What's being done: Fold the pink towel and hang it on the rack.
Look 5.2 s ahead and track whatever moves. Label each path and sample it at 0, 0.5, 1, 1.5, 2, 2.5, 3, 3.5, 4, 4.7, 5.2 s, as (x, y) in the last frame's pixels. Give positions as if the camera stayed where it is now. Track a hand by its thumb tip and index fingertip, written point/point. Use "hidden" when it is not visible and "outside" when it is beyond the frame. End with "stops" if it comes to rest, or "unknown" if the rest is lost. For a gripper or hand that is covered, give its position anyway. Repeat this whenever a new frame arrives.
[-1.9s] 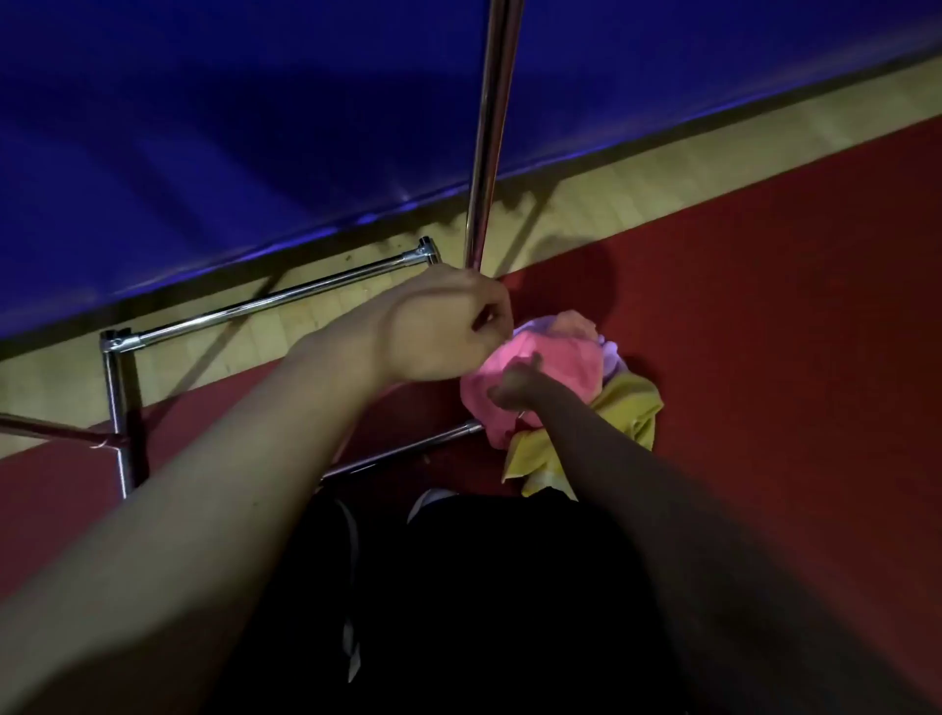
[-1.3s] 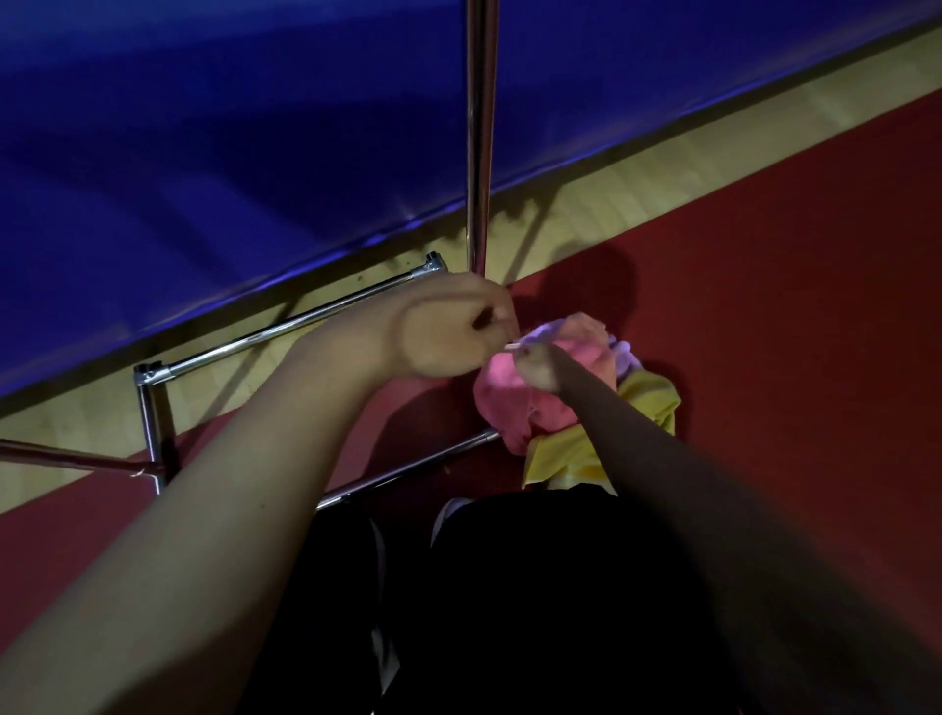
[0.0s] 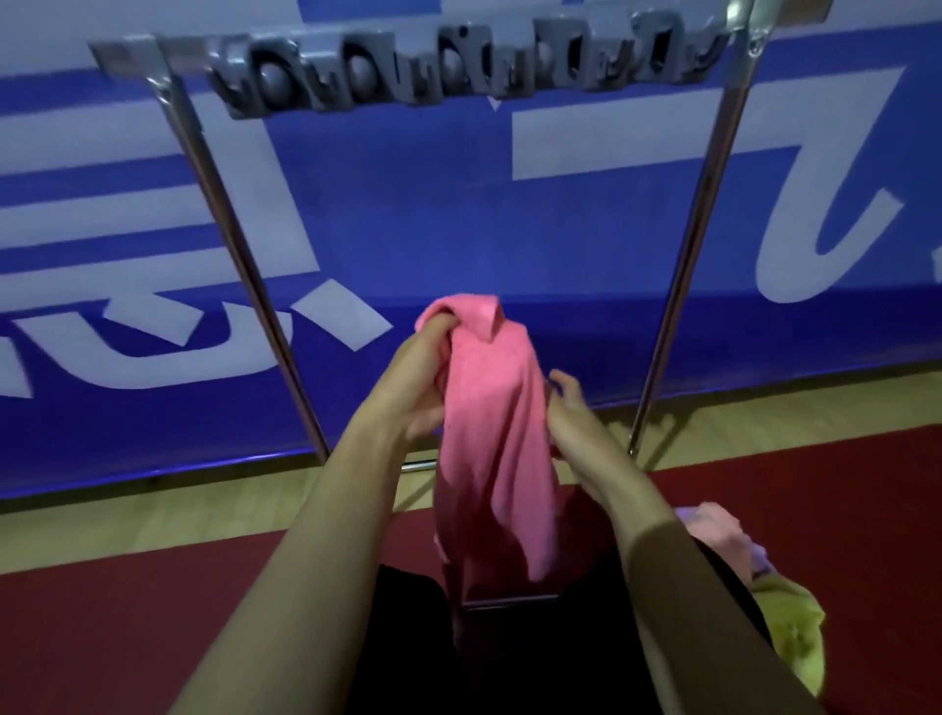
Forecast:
pink towel: (493, 435) (395, 426) (396, 426) (467, 428) (436, 459) (427, 454) (437, 485) (416, 480) (399, 467) (399, 471) (408, 494)
left hand: (471, 319)/(483, 325) (321, 328)/(349, 329) (348, 368)/(371, 384) (403, 392)/(399, 373) (333, 376)/(345, 359) (291, 381)/(307, 370) (409, 399)/(410, 396) (430, 401)/(398, 425) (394, 368)/(410, 403) (391, 368)/(383, 412) (372, 363)/(358, 416)
right hand: (528, 371)/(540, 377) (425, 436)/(402, 458) (422, 372)/(406, 368) (478, 373)/(486, 354) (514, 375)/(540, 372) (526, 379)/(525, 368) (479, 392)/(465, 367) (443, 438)/(448, 431) (433, 468)/(438, 469) (432, 484)/(441, 491) (458, 448)/(472, 465)

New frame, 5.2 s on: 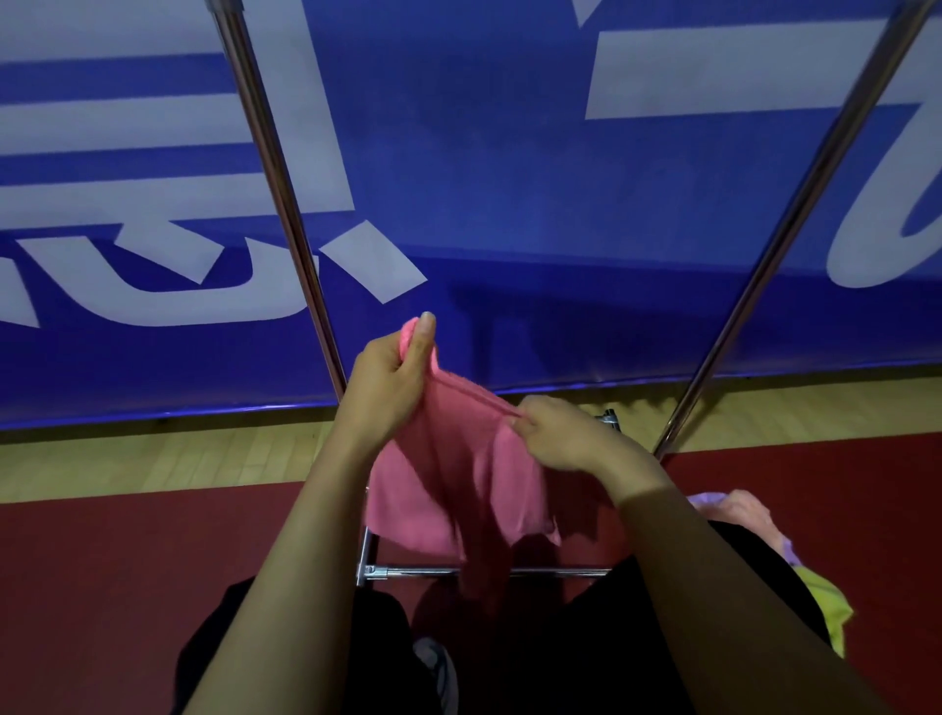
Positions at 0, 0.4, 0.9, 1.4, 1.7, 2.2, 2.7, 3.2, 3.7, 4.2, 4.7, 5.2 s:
pink towel: (459, 464) (459, 474) (471, 466) (466, 457) (458, 456) (477, 491) (465, 411) (476, 449) (480, 464) (487, 467) (476, 478) (471, 467)
left hand: (433, 316)/(411, 375) (474, 347)/(445, 420) (494, 397)/(498, 392) (466, 369)/(468, 383) (457, 326)/(433, 369) (503, 430)/(489, 434) (428, 339)/(452, 350) (454, 347)/(483, 368) (514, 371)/(507, 408) (507, 361)/(503, 404) (500, 366)/(482, 409) (501, 379)/(497, 403)
right hand: (511, 418)/(524, 437) (520, 391)/(492, 397) (515, 398)/(491, 402) (515, 432)/(518, 456) (515, 421)/(525, 438) (493, 406)/(488, 403) (513, 373)/(523, 388) (514, 366)/(520, 374) (501, 376)/(512, 364) (503, 383)/(530, 392) (495, 392)/(505, 375) (503, 388)/(510, 388)

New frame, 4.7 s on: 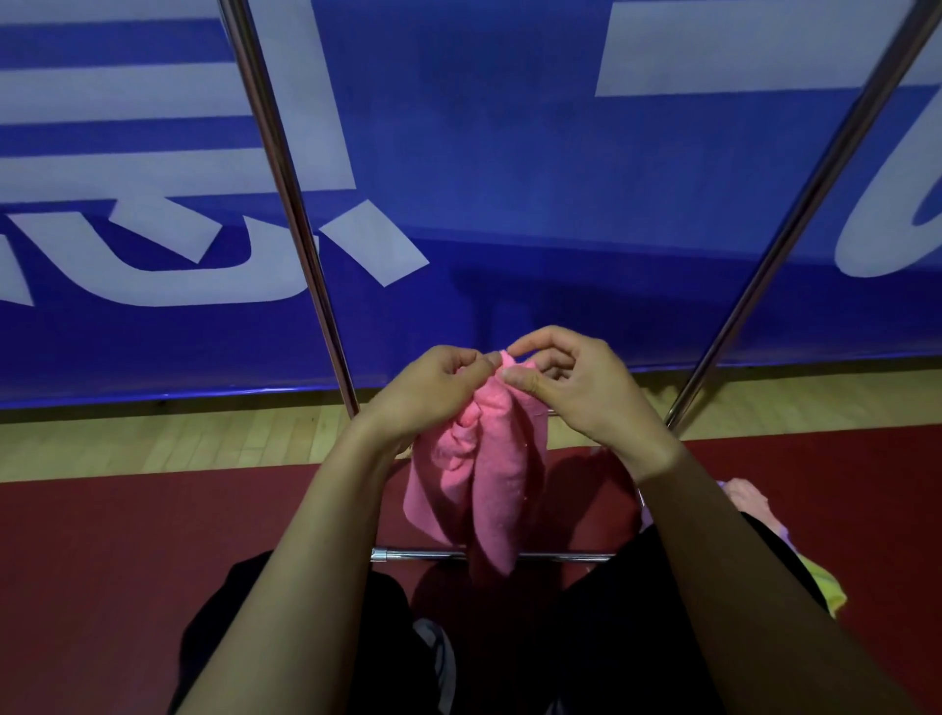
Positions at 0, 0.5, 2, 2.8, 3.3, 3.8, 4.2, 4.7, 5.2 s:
pink towel: (480, 461) (475, 450) (501, 428) (510, 427) (519, 407) (556, 438) (554, 437) (528, 399) (533, 427)
left hand: (505, 349)/(486, 393) (506, 363)/(501, 386) (430, 413)/(436, 397) (384, 362)/(414, 372) (390, 369)/(393, 357) (433, 450)/(411, 467) (409, 449)/(410, 442) (381, 342)/(371, 339) (405, 351)/(375, 366)
right hand: (500, 376)/(510, 358) (508, 371)/(515, 372) (635, 313)/(623, 322) (667, 313)/(655, 319) (674, 304)/(661, 312) (697, 308)/(681, 317) (698, 317)/(686, 327) (702, 306)/(695, 322) (720, 313)/(710, 324)

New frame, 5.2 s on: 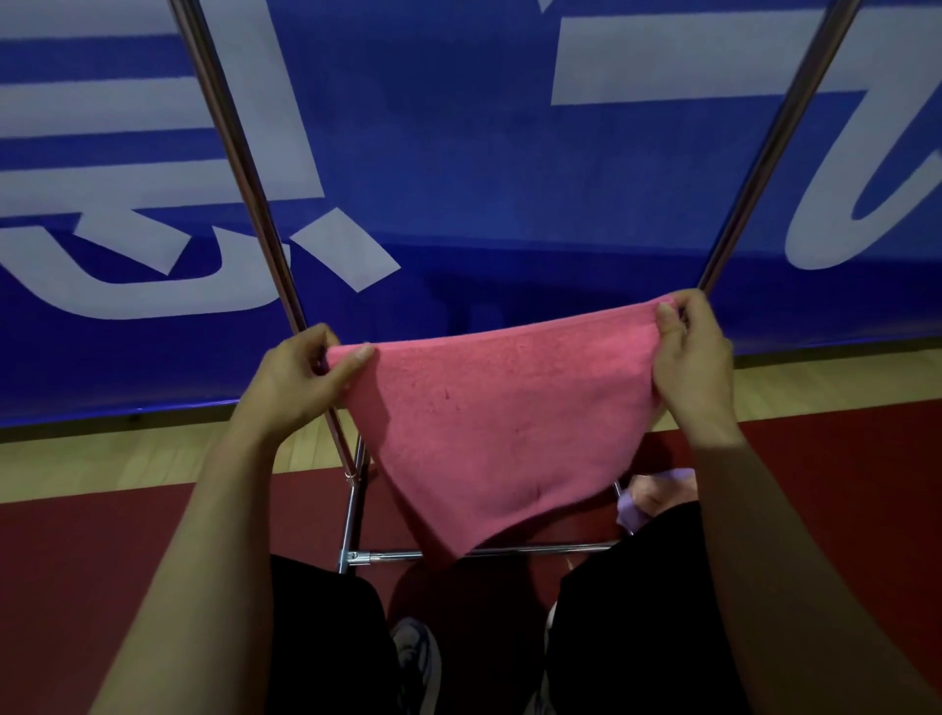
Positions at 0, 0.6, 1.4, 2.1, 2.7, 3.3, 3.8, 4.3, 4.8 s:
pink towel: (497, 420) (495, 387) (466, 439) (484, 410) (473, 423) (525, 453) (468, 453) (452, 394) (423, 408)
left hand: (372, 352)/(344, 368) (349, 296)/(373, 315) (349, 327)/(358, 326) (321, 355)/(321, 348) (343, 382)/(342, 413) (482, 411)/(475, 367) (490, 367)/(492, 379) (420, 305)/(434, 333) (394, 287)/(424, 315)
right hand: (666, 306)/(658, 316) (646, 296)/(604, 324) (620, 320)/(601, 326) (607, 345)/(603, 335) (605, 333)/(594, 343) (512, 372)/(498, 339) (479, 384)/(494, 328) (487, 415)/(511, 356) (479, 432)/(482, 412)

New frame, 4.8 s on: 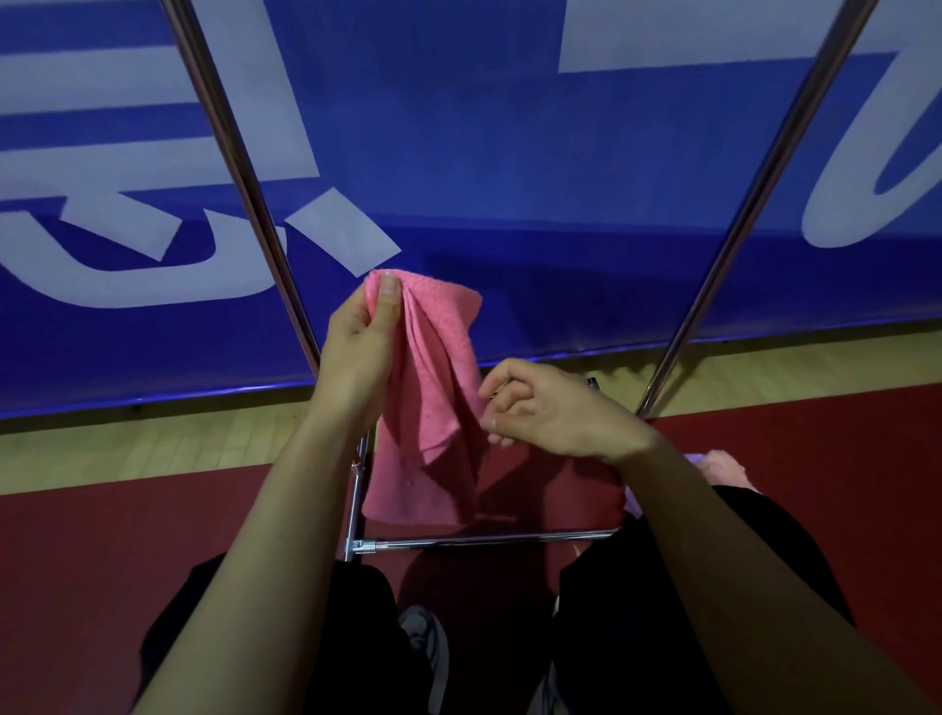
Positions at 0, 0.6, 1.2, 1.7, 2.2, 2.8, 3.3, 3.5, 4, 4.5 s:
pink towel: (427, 398) (437, 387) (424, 385) (428, 392) (460, 407) (485, 430) (468, 431) (481, 440) (466, 436) (477, 441)
left hand: (395, 269)/(427, 298) (396, 276)/(431, 297) (386, 266)/(420, 294) (384, 273)/(421, 303) (428, 302)/(462, 328) (481, 347)/(494, 347) (478, 337)/(475, 354) (486, 345)/(488, 360) (490, 357)/(492, 362) (485, 350)/(490, 366)
right hand: (486, 421)/(489, 400) (450, 395)/(458, 406) (460, 413)/(473, 419) (471, 400)/(475, 388) (506, 344)/(497, 334) (491, 356)/(495, 343) (493, 365)/(494, 343) (495, 358)/(497, 325) (495, 366)/(490, 344) (491, 363)/(494, 355)

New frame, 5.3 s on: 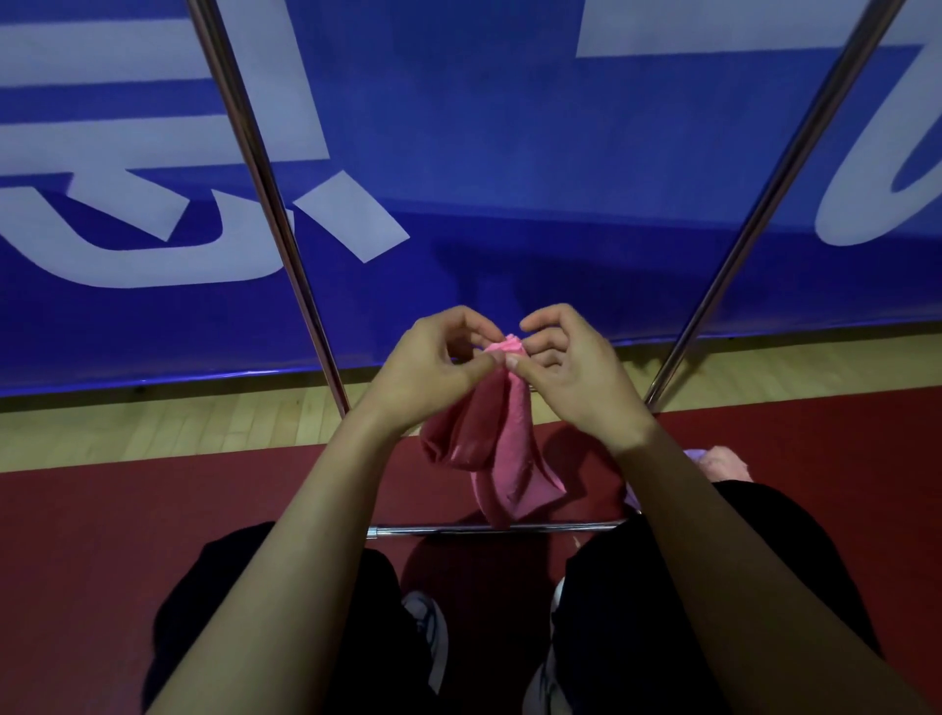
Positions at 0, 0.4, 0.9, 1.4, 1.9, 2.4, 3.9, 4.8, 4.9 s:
pink towel: (493, 431) (521, 419) (508, 414) (512, 415) (524, 426) (539, 415) (531, 412) (500, 369) (497, 374)
left hand: (501, 352)/(501, 346) (464, 391)/(469, 376) (435, 397)/(465, 384) (419, 369)/(456, 367) (478, 422)/(467, 441) (496, 411)/(462, 415) (486, 356)/(481, 332) (441, 319)/(440, 304) (454, 325)/(452, 292)
right hand: (500, 359)/(517, 332) (523, 356)/(528, 348) (557, 356)/(563, 351) (561, 339)/(565, 339) (552, 349)/(556, 344) (569, 334)/(572, 333) (584, 283)/(552, 299) (568, 289)/(559, 276) (567, 289)/(556, 273)

